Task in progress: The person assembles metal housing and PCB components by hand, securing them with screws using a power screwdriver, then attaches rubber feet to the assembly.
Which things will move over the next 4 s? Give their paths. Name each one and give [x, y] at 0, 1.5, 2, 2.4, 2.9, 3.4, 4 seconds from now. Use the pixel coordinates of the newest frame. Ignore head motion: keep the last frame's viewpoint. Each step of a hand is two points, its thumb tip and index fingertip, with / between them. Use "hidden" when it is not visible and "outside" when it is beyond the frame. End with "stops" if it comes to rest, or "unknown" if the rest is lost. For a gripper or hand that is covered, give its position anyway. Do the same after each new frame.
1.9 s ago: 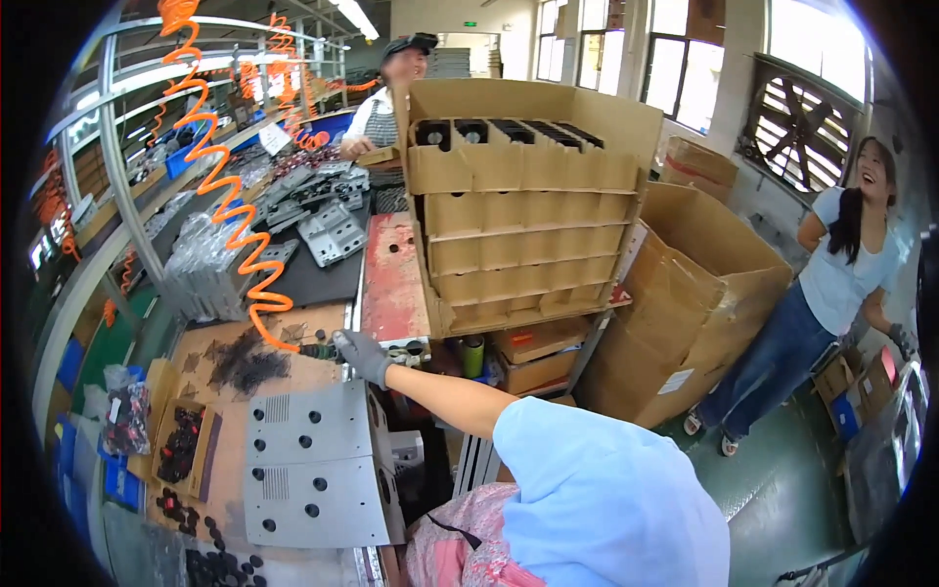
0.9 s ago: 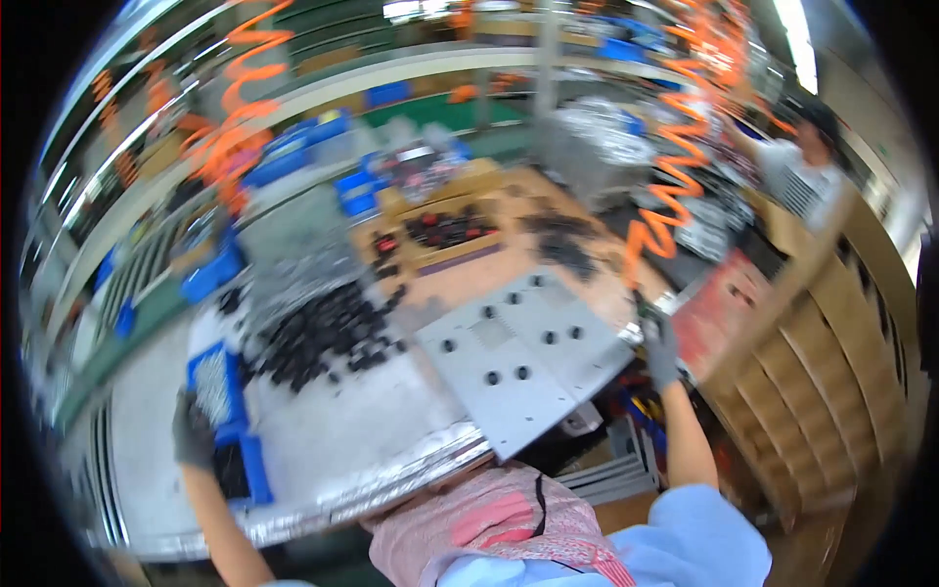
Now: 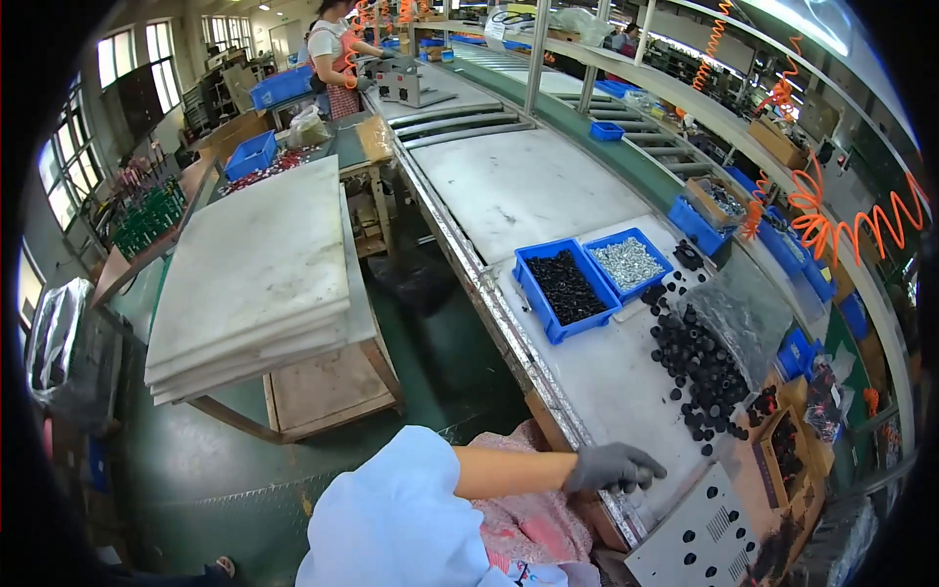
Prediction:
pneumatic screwdriver: hidden outside outside outside outside [774, 543] [761, 507]
left hand: [650, 477]/[660, 475] [669, 508]/[655, 520] [681, 496]/[666, 522] [686, 499]/[665, 525] [697, 497]/[697, 486] [708, 484]/[709, 470] [704, 496]/[705, 487]
right hand: outside outside/[730, 585] outside/[743, 586] outside/[746, 586] outside/[772, 584] [773, 512]/[788, 502] [758, 496]/[767, 483]

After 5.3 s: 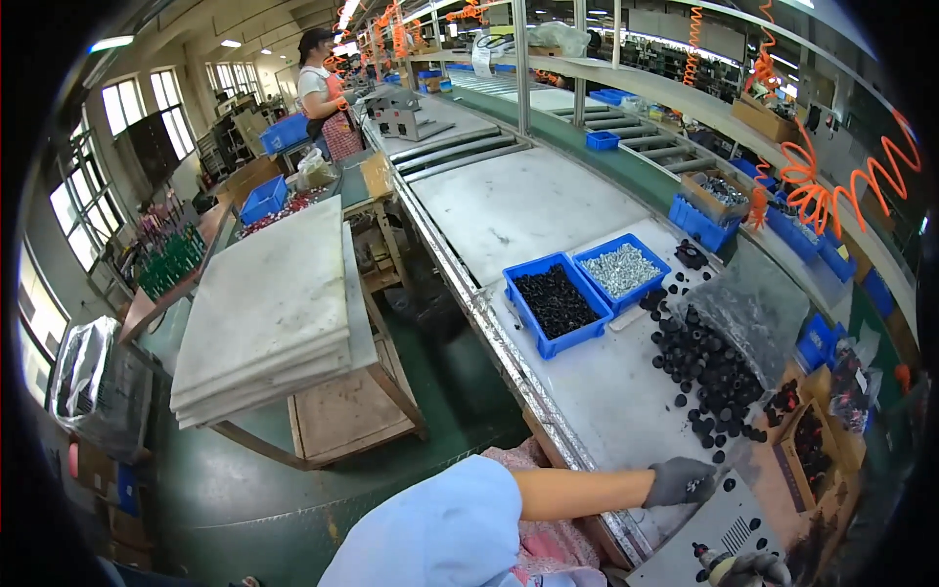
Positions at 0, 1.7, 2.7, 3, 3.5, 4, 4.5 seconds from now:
pneumatic screwdriver: [729, 569] outside outside outside outside [813, 572] [805, 523]
left hand: [711, 467]/[715, 472] [705, 519]/[685, 546] [710, 517]/[682, 545] [718, 527]/[701, 543] [739, 528]/[746, 514] [754, 522]/[752, 516] [734, 521]/[740, 515]
right hand: [761, 580]/[788, 555] outside outside outside unknown

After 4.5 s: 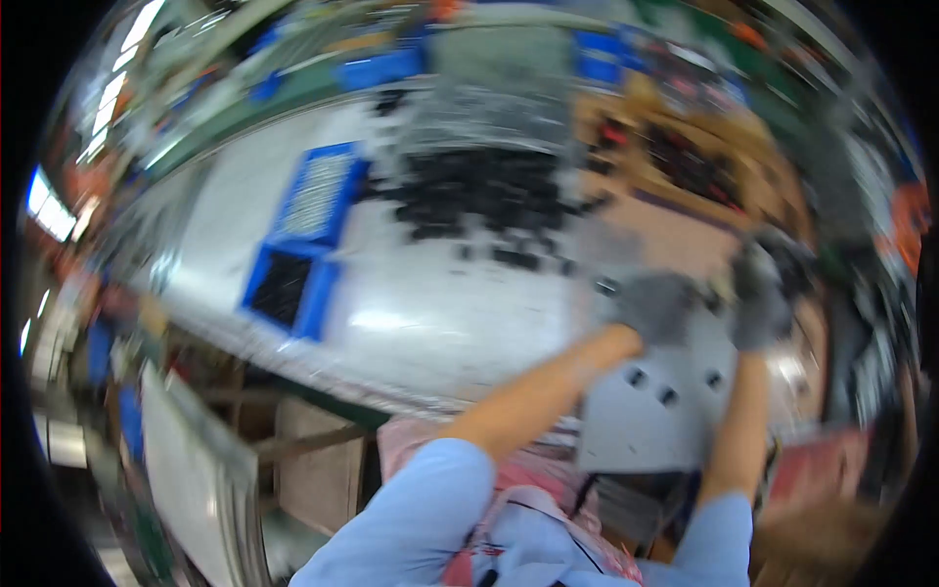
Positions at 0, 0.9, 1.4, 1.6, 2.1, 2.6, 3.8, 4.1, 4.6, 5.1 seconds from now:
pneumatic screwdriver: [770, 271] [774, 263] [779, 307] [763, 357] [754, 382] [743, 457] [815, 505] [829, 471] [824, 328] [814, 286]
black rubber foot: [699, 301] [699, 301] [699, 301] [699, 301] [699, 301] [699, 301] [717, 298] [720, 298] [711, 303] [712, 301]
left hand: [679, 306]/[682, 293] [702, 298]/[698, 297] [701, 298]/[691, 288] [693, 245]/[690, 255] [674, 335]/[681, 342] [689, 372]/[693, 381] [720, 314]/[715, 287] [722, 312]/[714, 293] [718, 314]/[711, 300] [718, 315]/[710, 302]
right hand: [755, 250]/[753, 246] [762, 251]/[767, 226] [795, 294]/[777, 275] [818, 337]/[823, 334] [822, 428]/[837, 437] [793, 474]/[819, 434] [817, 511]/[859, 477] [830, 448]/[862, 422] [802, 295]/[810, 286] [784, 267]/[788, 256]

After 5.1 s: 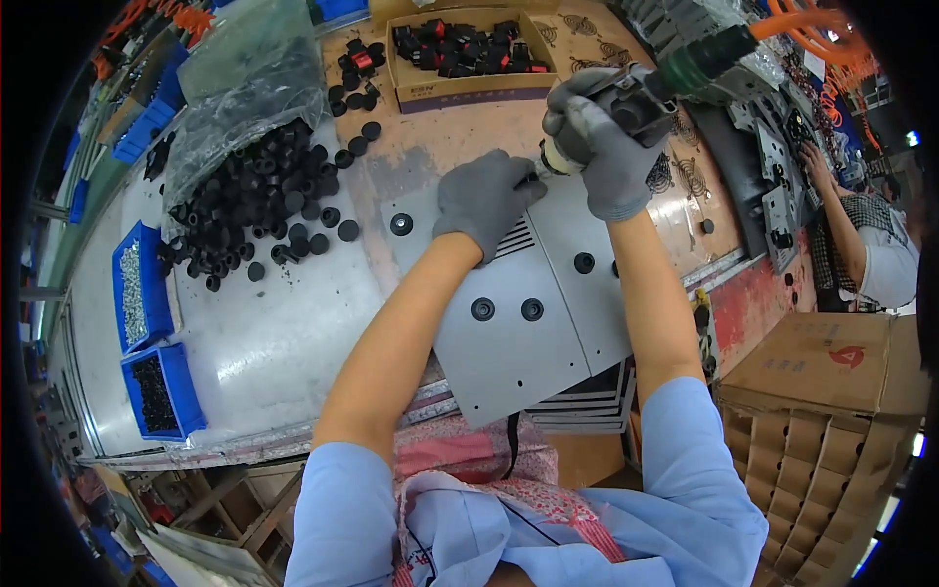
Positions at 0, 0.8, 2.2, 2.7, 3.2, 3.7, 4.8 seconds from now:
pneumatic screwdriver: [638, 103] [768, 460] [736, 510] [791, 446] [804, 268] [782, 239] [667, 150]
handful of silver screws: hidden [487, 240] [538, 348] hidden hidden hidden hidden
black rubber foot: [528, 178] [506, 189] stops
black rubber foot: [590, 166] [590, 166] [590, 166] [590, 166] [614, 164] [610, 167] hidden
left hand: [540, 190]/[526, 180] [460, 195]/[500, 198] [540, 308]/[571, 287] [584, 227]/[585, 237] [611, 171]/[597, 162] [608, 175]/[595, 164] [615, 194]/[605, 183]
right hand: [581, 100]/[580, 84] [744, 461]/[784, 383] [701, 517]/[749, 462] [782, 447]/[832, 396] [775, 217]/[791, 190] [760, 197]/[772, 169] [668, 132]/[650, 124]

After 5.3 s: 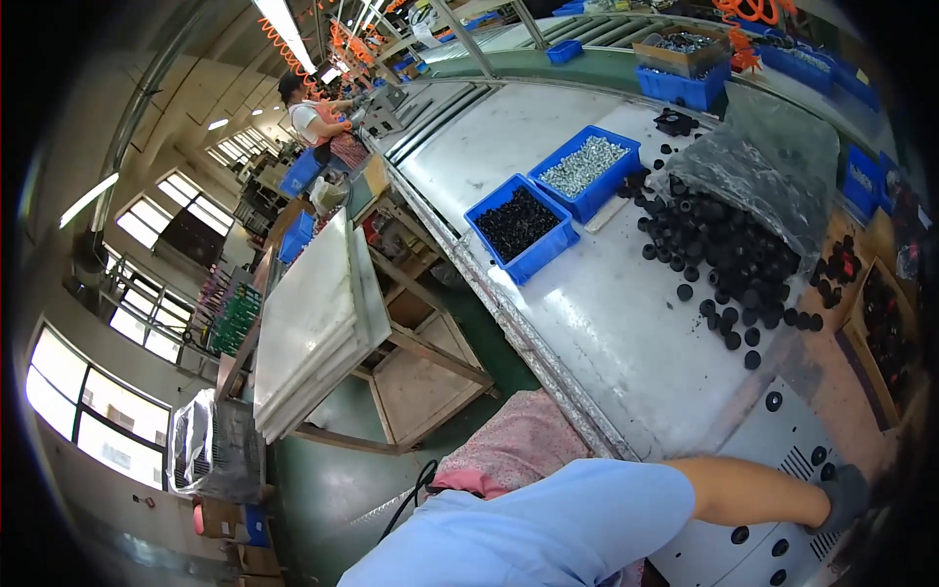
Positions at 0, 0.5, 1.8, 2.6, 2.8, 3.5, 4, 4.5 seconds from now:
handful of silver screws: hidden hidden hidden [691, 576] [689, 577] outside hidden hidden
black rubber foot: [778, 577] [778, 577] [778, 577] [778, 577] [778, 577] [778, 577] outside outside
left hand: [838, 521]/[838, 515] [841, 532]/[843, 524] [718, 581]/[714, 586] [745, 563]/[715, 584] [744, 565]/[719, 583] outside outside outside

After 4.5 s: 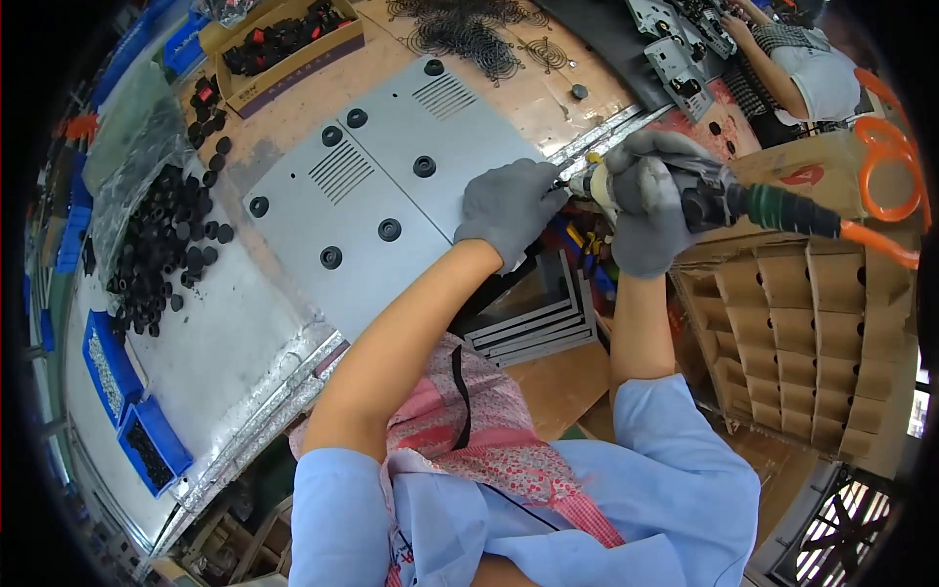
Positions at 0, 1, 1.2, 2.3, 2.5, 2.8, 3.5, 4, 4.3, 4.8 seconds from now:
pneumatic screwdriver: [701, 198] [709, 227] [553, 298] [518, 496] [511, 493] [552, 489] [694, 372] [630, 268] [614, 240] [668, 309]
black rubber foot: [424, 166] [424, 166] [424, 166] [424, 166] [424, 166] [424, 166] [459, 176] [492, 247] [496, 246] [483, 251]
left hand: [559, 196]/[548, 186] [547, 116]/[556, 126] [453, 206]/[457, 209] [377, 294]/[414, 314] [375, 295]/[409, 318] [373, 324]/[422, 311] [455, 195]/[443, 182] [488, 258]/[481, 239] [491, 257]/[482, 243] [481, 241]/[475, 221]
right hand: [653, 161]/[664, 134] [747, 229]/[761, 189] [521, 179]/[489, 133] [555, 513]/[540, 495] [558, 512]/[546, 514] [600, 508]/[606, 512] [720, 386]/[754, 317] [577, 250]/[595, 192] [552, 233]/[562, 176] [645, 285]/[662, 192]

